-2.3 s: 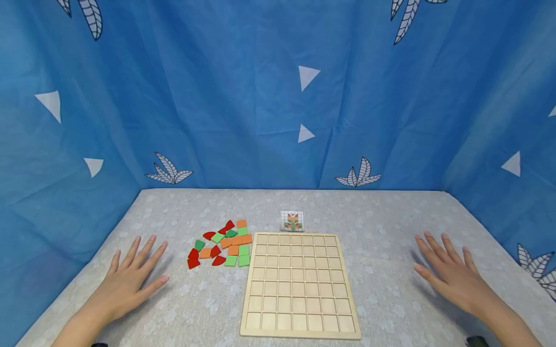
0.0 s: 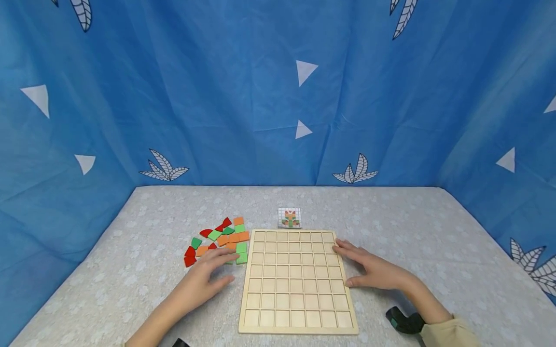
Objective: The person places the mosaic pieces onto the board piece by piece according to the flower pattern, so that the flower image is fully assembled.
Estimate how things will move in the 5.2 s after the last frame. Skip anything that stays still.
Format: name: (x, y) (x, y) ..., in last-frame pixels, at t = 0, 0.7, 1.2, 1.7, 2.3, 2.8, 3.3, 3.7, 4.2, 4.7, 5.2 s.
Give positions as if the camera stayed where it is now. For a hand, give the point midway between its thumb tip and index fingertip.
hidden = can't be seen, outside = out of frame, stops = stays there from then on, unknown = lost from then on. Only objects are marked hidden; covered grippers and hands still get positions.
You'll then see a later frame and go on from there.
light green square tile: (228, 259) (228, 259) (228, 259) (228, 259) (228, 259) (230, 256) (245, 261) (258, 269) (282, 287) (298, 306) (299, 313)
left hand: (234, 271) (223, 261) (225, 265) (225, 266) (223, 264) (225, 261) (239, 266) (256, 274) (279, 294) (296, 314) (297, 322)

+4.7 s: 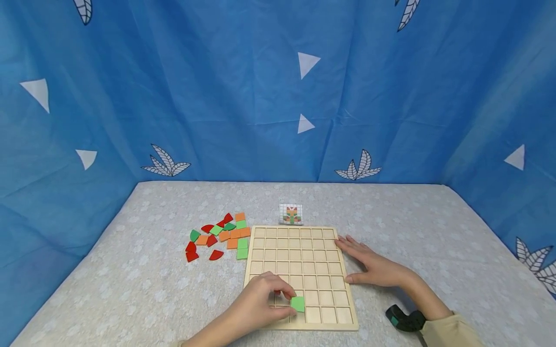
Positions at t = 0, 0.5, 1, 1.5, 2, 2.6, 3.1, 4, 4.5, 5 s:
light green square tile: (242, 254) (242, 254) (242, 254) (242, 254) (242, 254) (242, 254) (242, 253) (242, 252) (246, 251) (278, 267)
left hand: (295, 311) (296, 319) (296, 323) (295, 321) (294, 312) (245, 255) (240, 257) (240, 257) (246, 257) (279, 271)

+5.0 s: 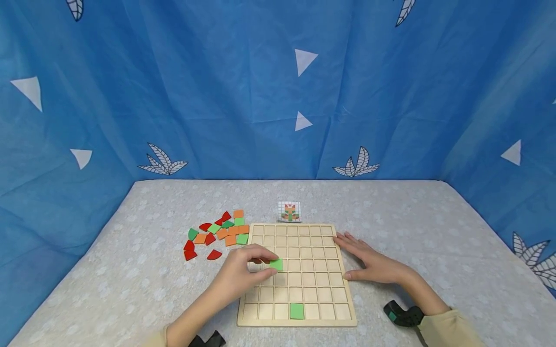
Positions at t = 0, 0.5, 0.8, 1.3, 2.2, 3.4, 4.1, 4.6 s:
light green square tile: (276, 265) (299, 288) (299, 292) stops
left hand: (278, 269) (302, 295) (302, 298) (299, 299) (299, 301) (244, 240) stops

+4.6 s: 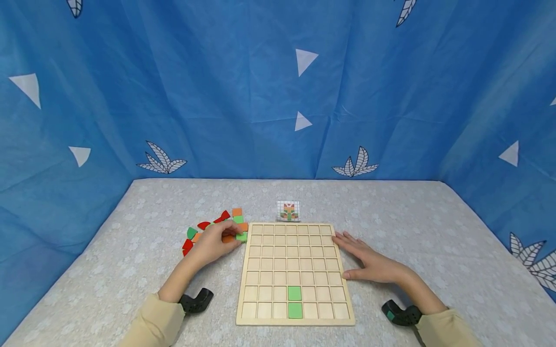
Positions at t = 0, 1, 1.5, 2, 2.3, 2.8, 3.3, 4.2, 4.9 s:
light green square tile: (242, 236) (286, 260) (294, 272) (295, 276) stops
left hand: (239, 240) (279, 267) (288, 279) (290, 283) (291, 285) (291, 284) (293, 285) (234, 232) (227, 233)

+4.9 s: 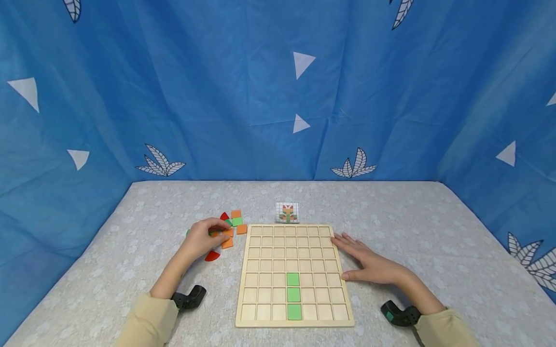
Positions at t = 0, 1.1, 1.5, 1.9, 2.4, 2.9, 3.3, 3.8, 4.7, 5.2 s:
orange square tile: (228, 233) (228, 233) (229, 234) (229, 236) (228, 235) (229, 234) (235, 232) (268, 242) (291, 263) (293, 265)
left hand: (226, 234) (227, 235) (230, 237) (227, 237) (227, 237) (226, 236) (234, 235) (266, 245) (293, 266) (294, 267)

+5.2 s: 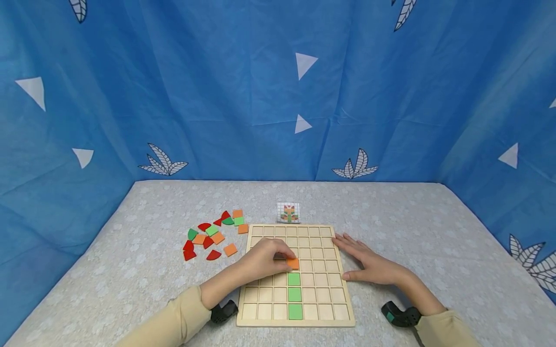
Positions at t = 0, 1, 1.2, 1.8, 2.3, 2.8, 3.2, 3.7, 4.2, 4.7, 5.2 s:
orange square tile: (230, 250) (230, 250) (230, 250) (230, 250) (230, 250) (231, 249) (231, 249) (232, 247) (254, 236) (286, 241) (293, 248)
left hand: (295, 267) (293, 268) (290, 262) (237, 247) (232, 250) (230, 250) (230, 252) (232, 250) (253, 240) (286, 245) (294, 252)

